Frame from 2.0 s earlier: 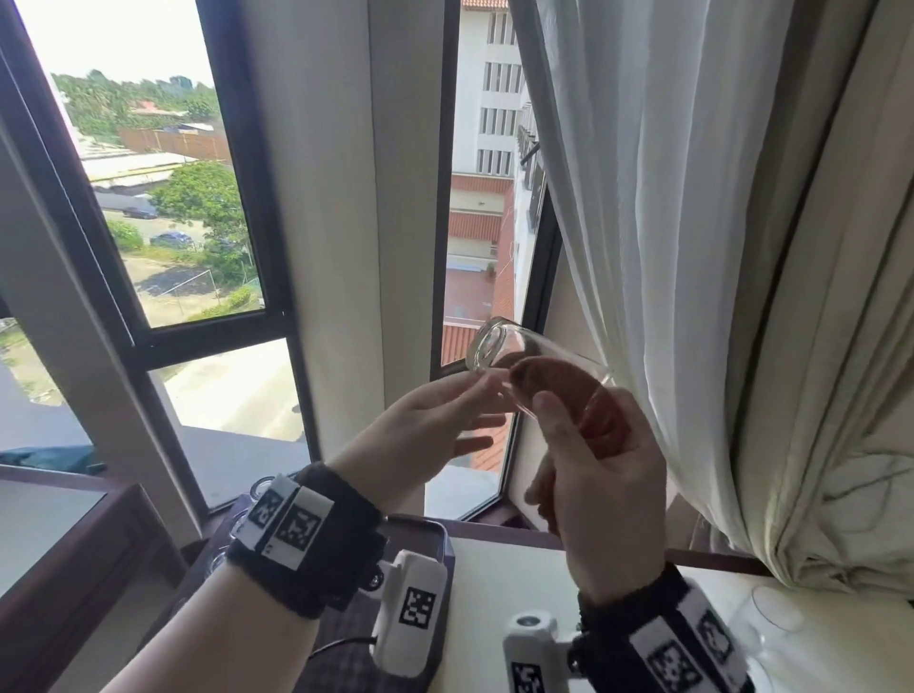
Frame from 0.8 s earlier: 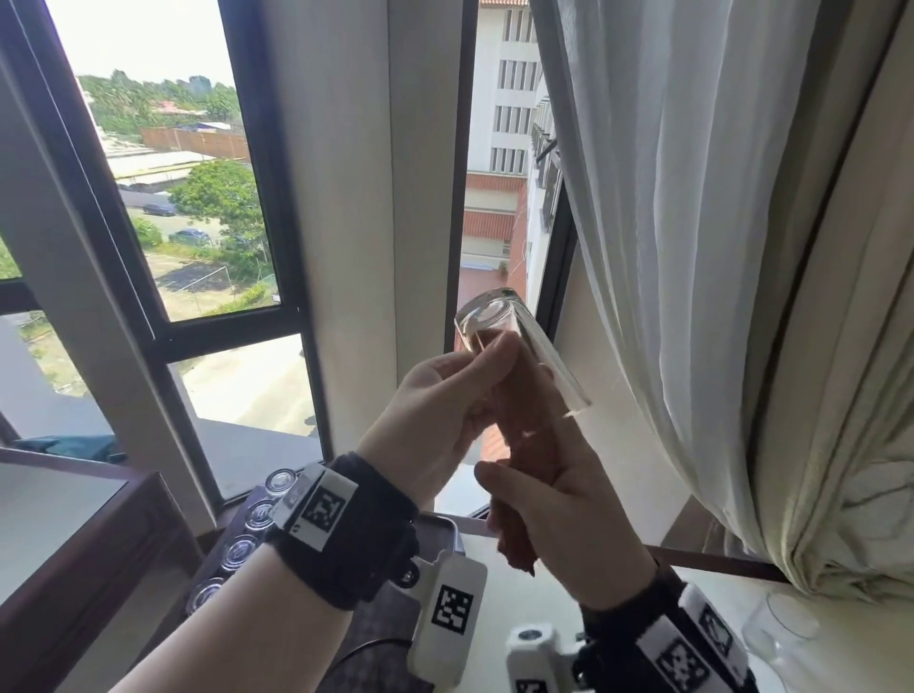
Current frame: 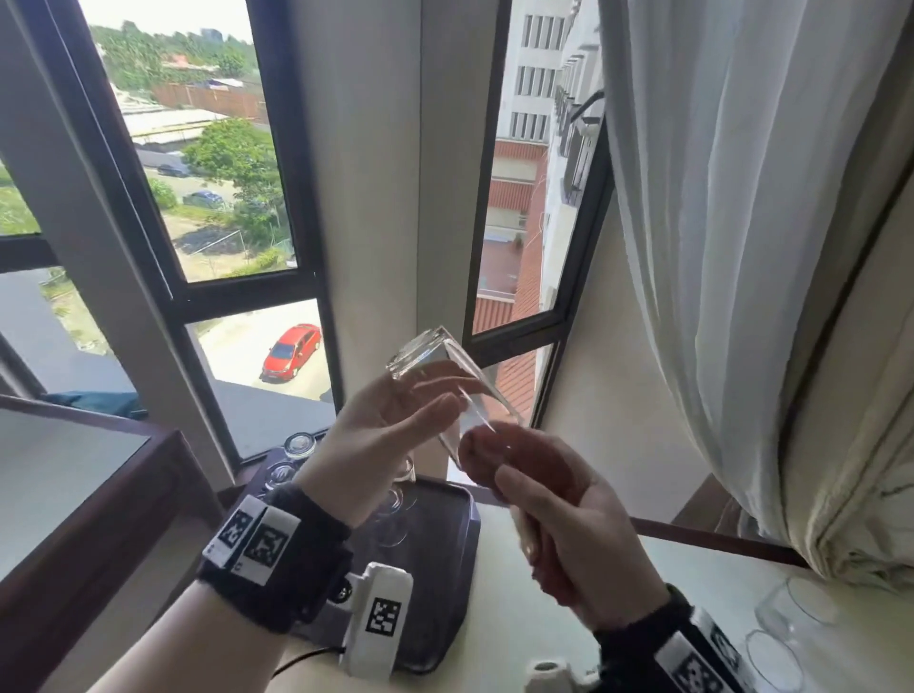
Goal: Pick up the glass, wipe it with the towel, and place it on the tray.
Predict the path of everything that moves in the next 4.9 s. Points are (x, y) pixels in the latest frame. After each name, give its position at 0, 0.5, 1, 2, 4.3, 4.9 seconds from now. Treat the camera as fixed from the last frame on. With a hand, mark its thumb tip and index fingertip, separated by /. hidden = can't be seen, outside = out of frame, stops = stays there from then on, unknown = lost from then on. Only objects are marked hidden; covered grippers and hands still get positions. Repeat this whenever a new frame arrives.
clear drinking glass: (453, 399) (349, 547) (347, 547) (448, 571) stops
red towel: (521, 474) (495, 581) (488, 644) outside (771, 425) (823, 307)
left hand: (460, 399)/(464, 374) (400, 566)/(366, 543) (392, 565)/(366, 544) (535, 633)/(507, 571) (736, 282)/(738, 317) (763, 272)/(758, 322)
right hand: (492, 477)/(496, 438) (485, 596)/(481, 565) (484, 656)/(478, 625) outside (761, 464)/(825, 412) (795, 391)/(811, 296)

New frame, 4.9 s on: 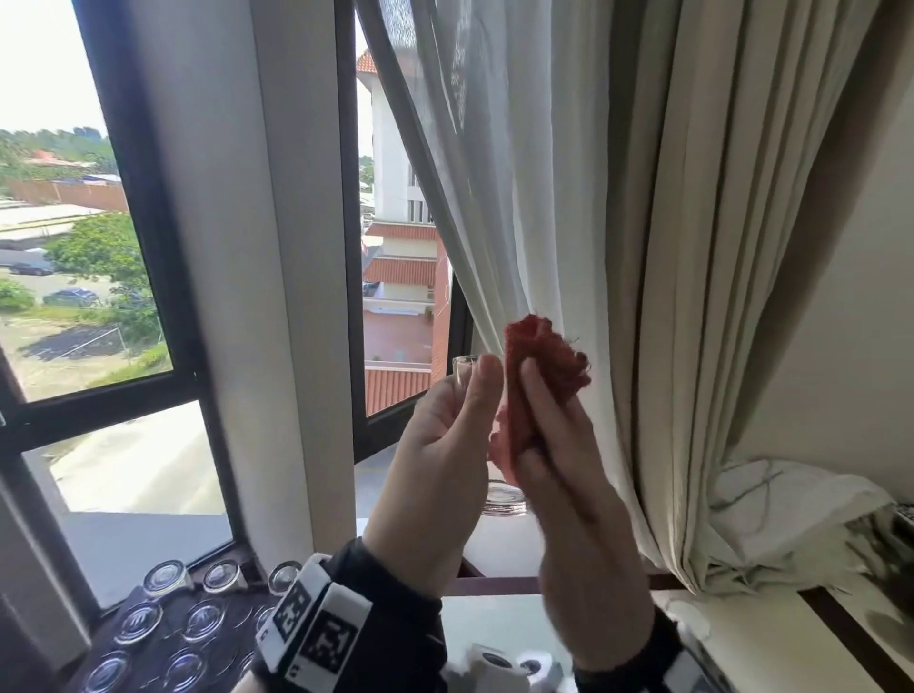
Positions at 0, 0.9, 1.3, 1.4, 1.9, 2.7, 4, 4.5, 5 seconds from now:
red towel: (537, 386) (533, 379) (579, 373) (558, 374) (515, 399) (581, 363) (566, 427) (555, 414) (560, 417)
clear drinking glass: (490, 434) (487, 419) (518, 443) (505, 431) (482, 412) (518, 444) (541, 438) (514, 432) (525, 430)
left hand: (494, 365)/(521, 396) (468, 332)/(497, 366) (538, 386)/(525, 391) (495, 353)/(521, 385) (476, 349)/(488, 370) (529, 390)/(524, 404) (594, 394)/(513, 387) (501, 383)/(532, 407) (510, 381)/(540, 396)
right hand: (535, 451)/(525, 379) (509, 439)/(524, 362) (574, 406)/(592, 327) (530, 440)/(549, 361) (507, 477)/(521, 384) (592, 396)/(593, 323) (587, 435)/(569, 363) (568, 425)/(563, 353) (583, 413)/(569, 345)

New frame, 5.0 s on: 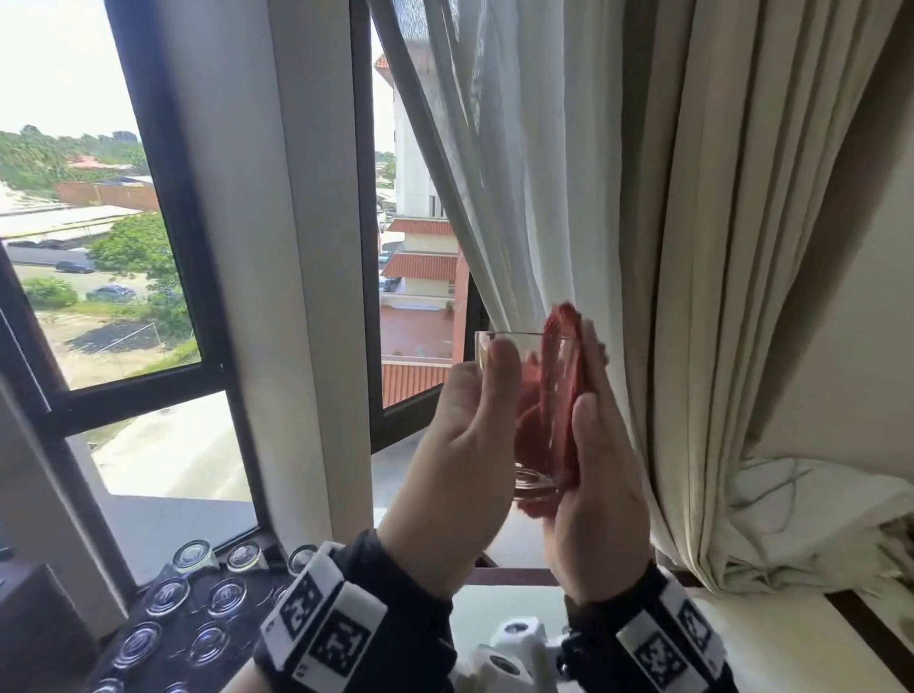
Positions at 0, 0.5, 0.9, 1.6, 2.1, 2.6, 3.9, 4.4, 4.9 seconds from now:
red towel: (560, 403) (556, 399) (544, 424) (574, 359) (586, 361) (575, 373) (549, 393) (545, 395) (538, 410)
clear drinking glass: (524, 414) (512, 411) (524, 399) (520, 407) (531, 414) (523, 425) (496, 391) (497, 389) (487, 369)
left hand: (507, 364)/(542, 382) (560, 383)/(513, 379) (505, 372)/(532, 357) (502, 329)/(539, 368) (528, 365)/(536, 383) (508, 359)/(536, 382) (481, 338)/(496, 354) (471, 339)/(499, 353) (522, 321)/(500, 337)
right hand: (583, 399)/(571, 331) (586, 392)/(563, 335) (578, 412)/(550, 350) (572, 400)/(575, 312) (604, 373)/(595, 306) (583, 389)/(585, 315) (534, 435)/(543, 350) (526, 435)/(536, 359) (530, 445)/(536, 366)

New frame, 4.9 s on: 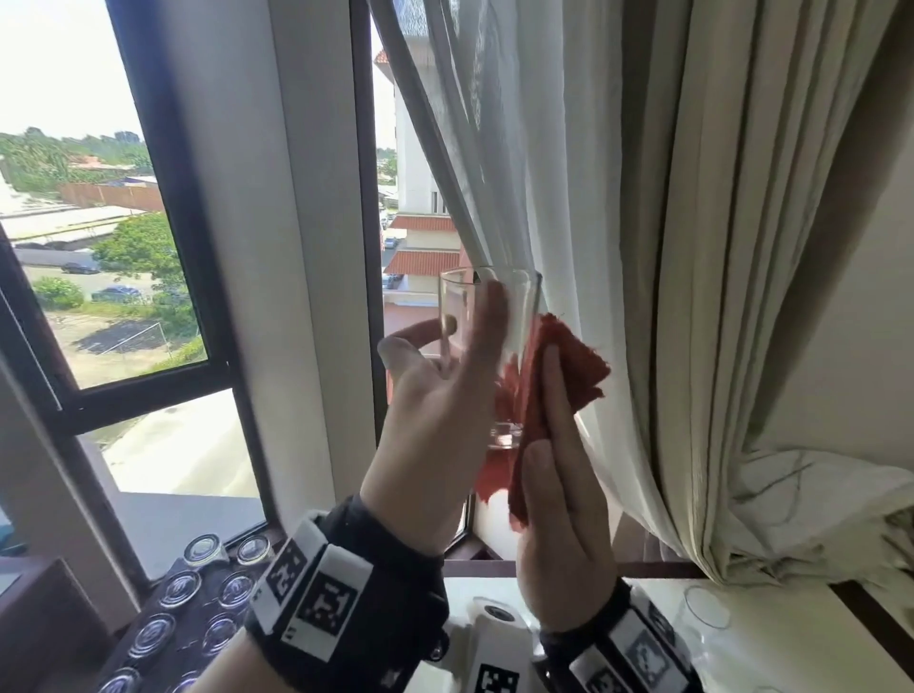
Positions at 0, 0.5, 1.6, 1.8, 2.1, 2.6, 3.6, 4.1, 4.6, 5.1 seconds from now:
red towel: (540, 400) (559, 383) (549, 442) (583, 374) (569, 399) (552, 400) (577, 362) (573, 358) (598, 367) (523, 521)
clear drinking glass: (490, 360) (508, 389) (513, 385) (552, 417) (513, 393) (511, 389) (526, 417) (524, 417) (538, 419) (537, 408)
left hand: (523, 312)/(502, 329) (478, 319)/(505, 334) (567, 364)/(503, 356) (554, 367)/(548, 382) (469, 333)/(509, 344) (487, 338)/(518, 350) (502, 349)/(550, 380) (512, 361)/(553, 391) (506, 355)/(553, 398) (584, 435)/(530, 356)
right hand: (532, 434)/(537, 357) (553, 432)/(562, 349) (568, 432)/(540, 362) (623, 370)/(555, 339) (545, 460)/(553, 369) (539, 465)/(528, 377) (597, 439)/(551, 332) (596, 440)/(540, 332) (605, 392)/(579, 327) (579, 434)/(523, 415)

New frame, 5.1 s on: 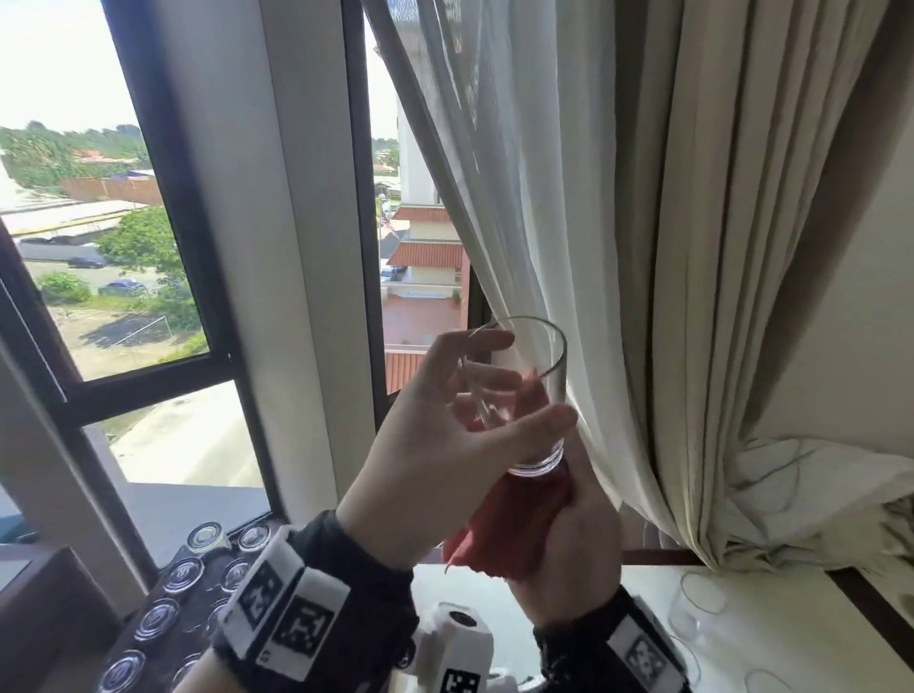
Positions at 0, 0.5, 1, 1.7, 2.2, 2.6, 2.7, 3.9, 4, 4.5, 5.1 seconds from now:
red towel: (511, 507) (544, 363) (570, 366) (562, 364) (552, 427) (601, 409) (607, 416) (492, 437) (502, 393) (505, 371) (567, 406)
clear drinking glass: (520, 394) (498, 432) (509, 430) (517, 432) (488, 419) (516, 430) (495, 402) (513, 382) (515, 393) (520, 378) (520, 368)
left hand: (565, 421)/(515, 343) (517, 498)/(467, 390) (524, 489)/(482, 393) (528, 488)/(481, 394) (527, 426)/(464, 415) (527, 412)/(526, 427) (504, 376)/(512, 399) (520, 383)/(517, 402) (525, 398)/(524, 408) (539, 378)/(529, 394) (498, 369)/(516, 383)
right hand: (566, 421)/(512, 403) (604, 363)/(543, 349) (573, 402)/(537, 372) (601, 359)/(545, 363) (561, 406)/(594, 343) (599, 411)/(594, 368) (603, 431)/(618, 377) (484, 488)/(477, 373) (497, 485)/(463, 416) (508, 468)/(472, 407) (540, 396)/(544, 405)

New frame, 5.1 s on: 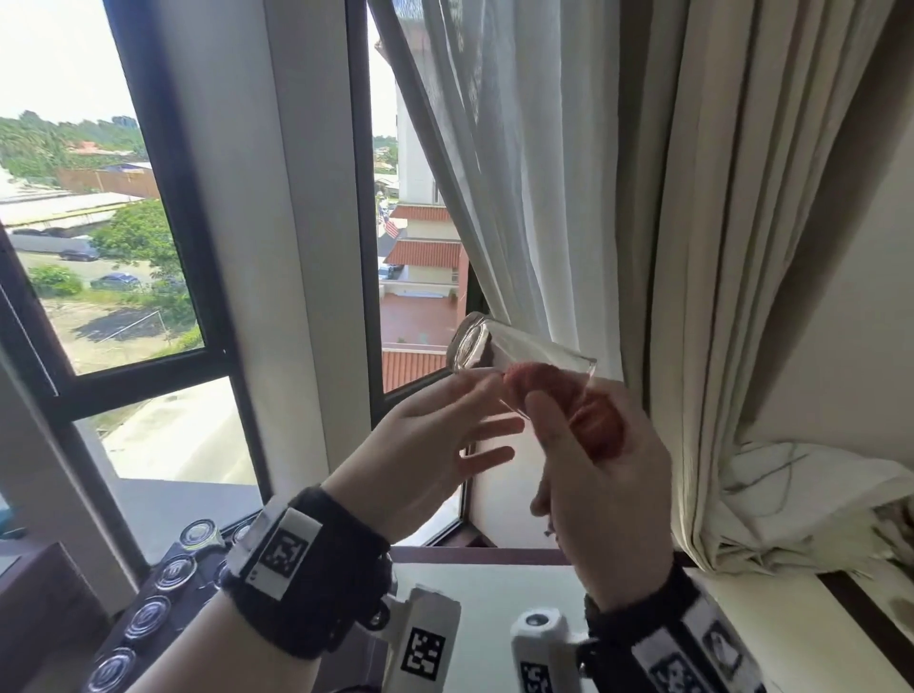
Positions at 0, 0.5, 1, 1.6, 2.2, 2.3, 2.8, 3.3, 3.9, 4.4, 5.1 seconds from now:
red towel: (568, 407) (524, 443) (515, 440) (544, 421) (519, 447) (527, 445) (518, 441) (531, 463) (526, 446) (531, 471) (537, 486)
clear drinking glass: (521, 369) (526, 394) (512, 377) (520, 368) (536, 397) (530, 398) (519, 402) (531, 403) (542, 395) (535, 407) (542, 427)
left hand: (500, 369)/(517, 384) (507, 366)/(529, 371) (477, 350)/(513, 374) (490, 355)/(522, 366) (548, 372)/(534, 388) (515, 366)/(537, 372) (491, 366)/(531, 379) (514, 374)/(540, 392) (564, 365)/(576, 394) (527, 371)/(541, 404) (530, 397)/(529, 420)
right hand: (542, 397)/(545, 406) (457, 496)/(470, 398) (453, 494)/(493, 341) (559, 383)/(494, 370) (467, 473)/(486, 377) (459, 509)/(475, 410) (452, 502)/(475, 373) (512, 472)/(489, 367) (506, 458)/(502, 367) (526, 492)/(477, 396) (497, 512)/(505, 391)

